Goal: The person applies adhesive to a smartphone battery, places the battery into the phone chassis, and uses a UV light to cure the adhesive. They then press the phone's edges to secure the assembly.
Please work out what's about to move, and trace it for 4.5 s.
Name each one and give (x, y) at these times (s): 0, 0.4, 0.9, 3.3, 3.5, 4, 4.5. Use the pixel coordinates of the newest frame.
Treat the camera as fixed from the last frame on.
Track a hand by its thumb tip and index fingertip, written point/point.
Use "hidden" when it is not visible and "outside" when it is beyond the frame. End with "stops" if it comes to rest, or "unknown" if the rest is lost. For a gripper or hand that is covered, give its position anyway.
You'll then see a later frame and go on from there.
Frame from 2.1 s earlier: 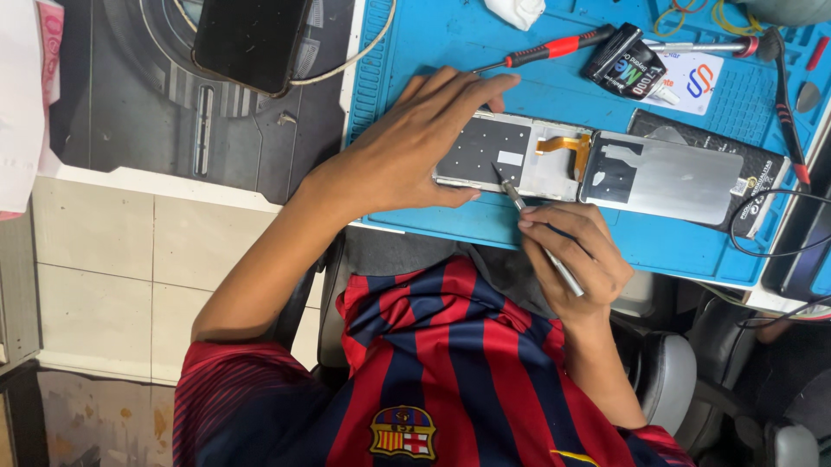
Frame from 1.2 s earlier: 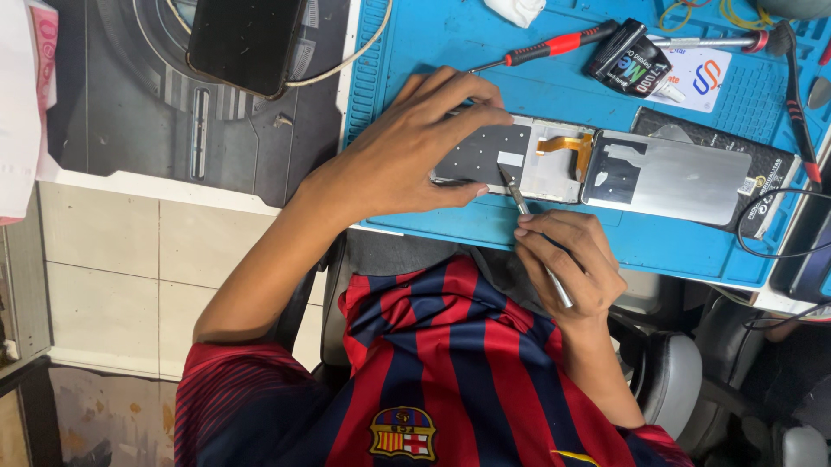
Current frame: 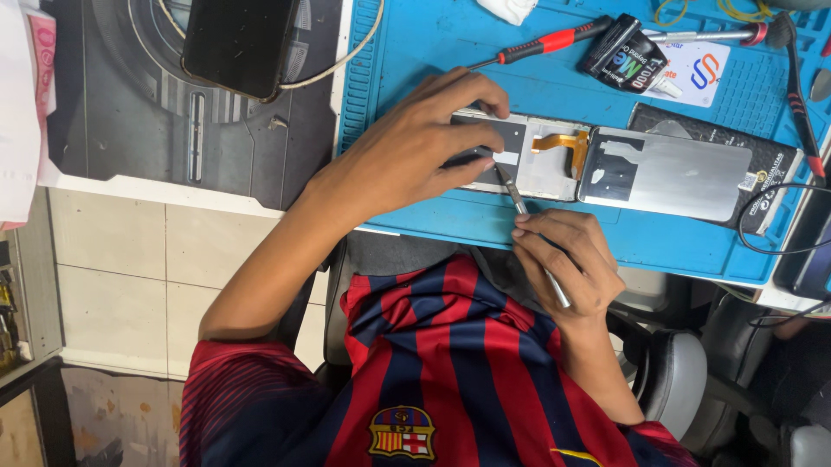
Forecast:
silver craft knife: (532, 235) (531, 236) (531, 235) (788, 47) stops
gray-green rubber air blower: hidden hidden hidden hidden (601, 140) (541, 123) (577, 90)
left hand: (487, 171)/(490, 151) (488, 168)/(492, 154) (488, 171)/(495, 158) (455, 232)/(427, 80) (457, 226)/(424, 75) (453, 208)/(422, 75) (444, 206)/(415, 75)
right hand: (506, 232)/(520, 231) (504, 233)/(519, 232) (504, 233)/(519, 232) outside (642, 89)/(614, 77) (537, 41)/(532, 94) (595, 12)/(569, 49)

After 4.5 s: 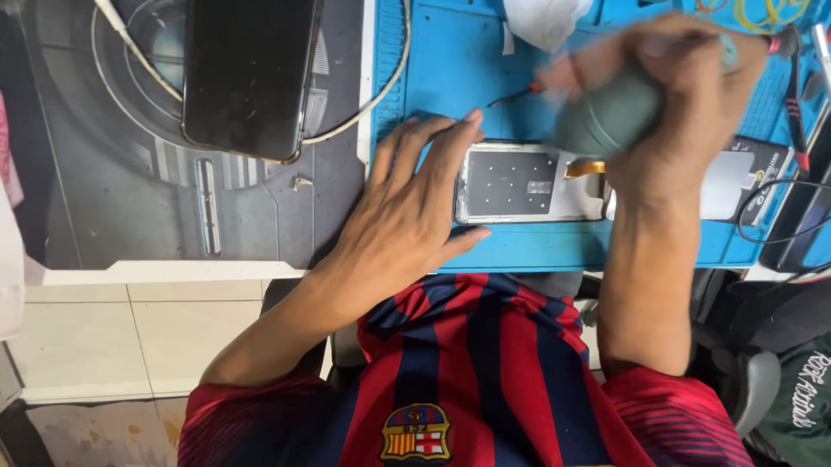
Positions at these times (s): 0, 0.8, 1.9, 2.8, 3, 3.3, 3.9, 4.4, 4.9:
gray-green rubber air blower: (623, 106) (672, 88) (607, 113) (646, 154) (631, 165) (567, 148) (572, 147) (824, 275) (795, 274)
left hand: (487, 237)/(469, 116) (489, 235)/(474, 116) (490, 237)/(480, 118) (491, 236)/(477, 116) (488, 233)/(475, 118) (483, 234)/(468, 107) (501, 258)/(387, 88) (643, 226)/(739, 118) (634, 225)/(773, 125)
right hand: (675, 46)/(636, 80) (705, 25)/(685, 70) (567, 103)/(588, 113) (619, 151)/(626, 177) (622, 134)/(604, 164) (567, 90)/(551, 140) (559, 118)/(564, 127) outside outside

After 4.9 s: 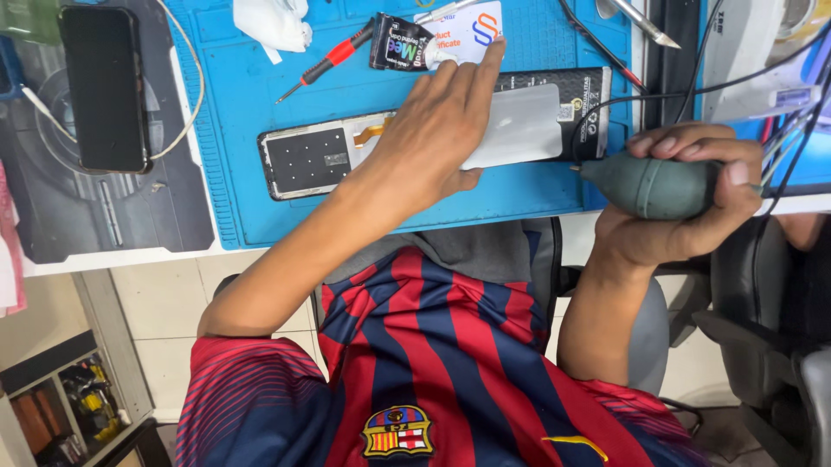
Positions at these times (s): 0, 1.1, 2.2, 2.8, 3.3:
gray-green rubber air blower: (656, 185) (452, 181) (472, 125) (480, 95) (466, 35)
phone display panel: (500, 128) (273, 153) (242, 176) (253, 177) (258, 174)
left hand: (465, 179)/(490, 43) (312, 203)/(231, 90) (283, 214)/(156, 127) (283, 217)/(172, 150) (238, 250)/(105, 110)
right hand: (742, 176)/(692, 164) (431, 174)/(425, 155) (411, 62)/(419, 96) (352, 211)/(315, 67) (333, 205)/(251, 73)

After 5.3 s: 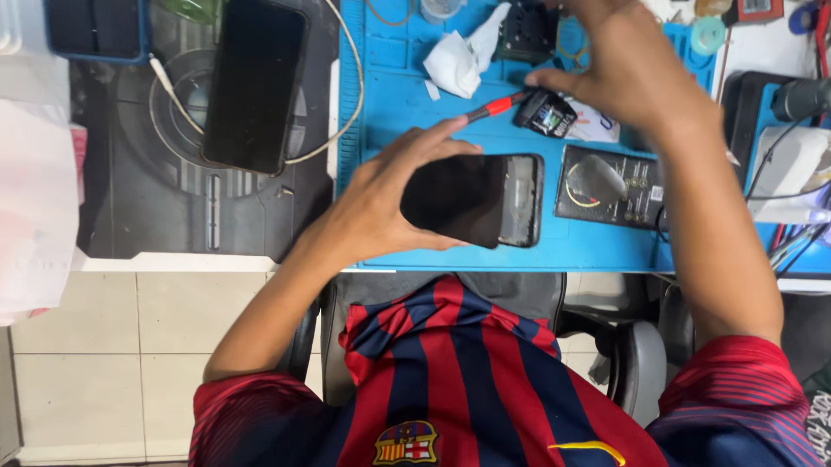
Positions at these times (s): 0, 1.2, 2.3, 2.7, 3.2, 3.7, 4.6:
phone display panel: (454, 200) (544, 201) (563, 210) (562, 211) (562, 210) (572, 214) (529, 209)
smartphone chassis: (517, 201) (580, 214) (599, 221) (599, 223) (601, 207) (604, 189) (502, 209)
UV curing lamp with fan: (526, 31) (781, 125) (720, 178) (718, 175) (702, 185) (734, 198) (688, 187)
left hand: (461, 254)/(463, 115) (532, 251)/(561, 152) (539, 255)/(569, 159) (542, 257)/(571, 159) (543, 255)/(574, 159) (541, 262)/(577, 166) (501, 221)/(544, 176)

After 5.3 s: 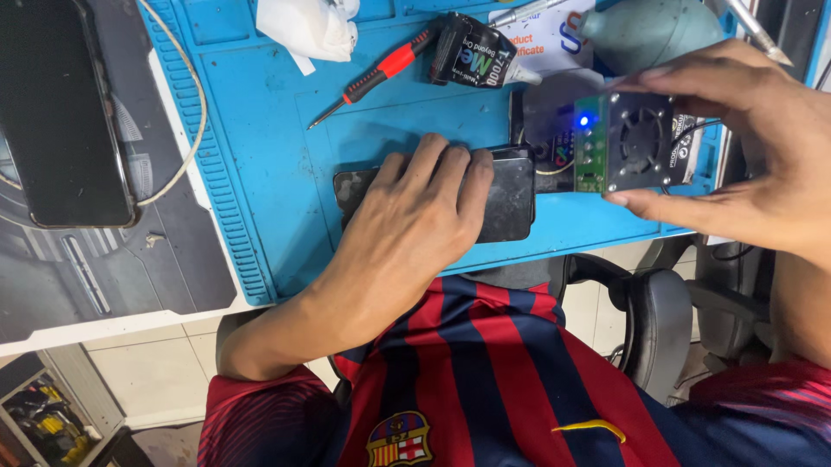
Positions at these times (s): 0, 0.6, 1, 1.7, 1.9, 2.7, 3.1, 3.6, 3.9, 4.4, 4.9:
UV curing lamp with fan: (626, 141) (591, 210) (603, 173) (584, 211) (592, 179) (589, 178) (595, 176) (587, 204) (596, 178) (589, 213) (589, 210)
left hand: (419, 216)/(469, 153) (426, 212)/(466, 151) (420, 219)/(469, 152) (430, 215)/(471, 152) (425, 218)/(468, 152) (430, 218)/(468, 153) (430, 217)/(468, 153) (438, 218)/(471, 153) (442, 220)/(471, 155) (449, 237)/(472, 159) (452, 241)/(472, 160)
right hand: (622, 210)/(645, 84) (606, 250)/(605, 141) (609, 229)/(628, 120) (600, 249)/(592, 156) (602, 230)/(600, 136) (598, 231)/(585, 154) (604, 226)/(590, 149) (601, 245)/(576, 173) (607, 232)/(582, 159) (608, 249)/(578, 176) (606, 253)/(575, 173)

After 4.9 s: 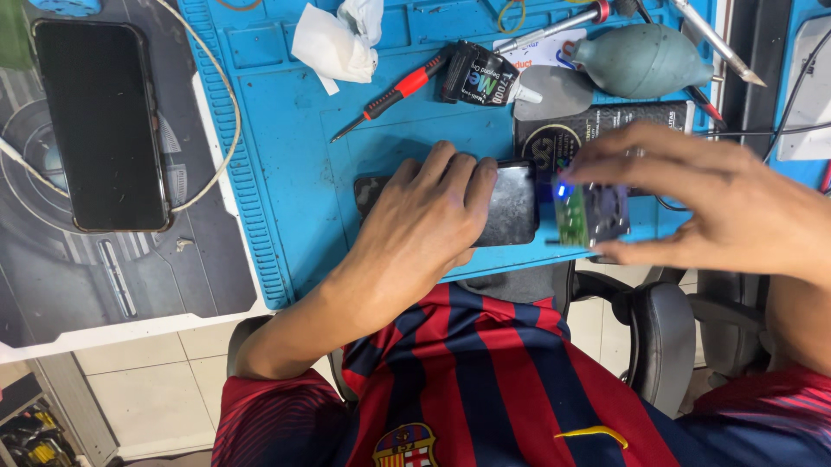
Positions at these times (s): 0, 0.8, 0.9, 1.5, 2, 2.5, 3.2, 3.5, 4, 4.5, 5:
UV curing lamp with fan: (591, 211) (586, 217) (591, 192) (586, 215) (589, 187) (583, 213) (588, 202) (590, 189) (587, 185) (586, 208) (585, 186)
right hand: (607, 252)/(578, 177) (603, 259)/(568, 190) (605, 246)/(576, 173) (603, 255)/(569, 188) (602, 244)/(567, 186) (603, 254)/(564, 200) (605, 251)/(570, 193) (606, 238)/(571, 173) (606, 228)/(562, 149) (598, 251)/(550, 173) (599, 227)/(553, 152)

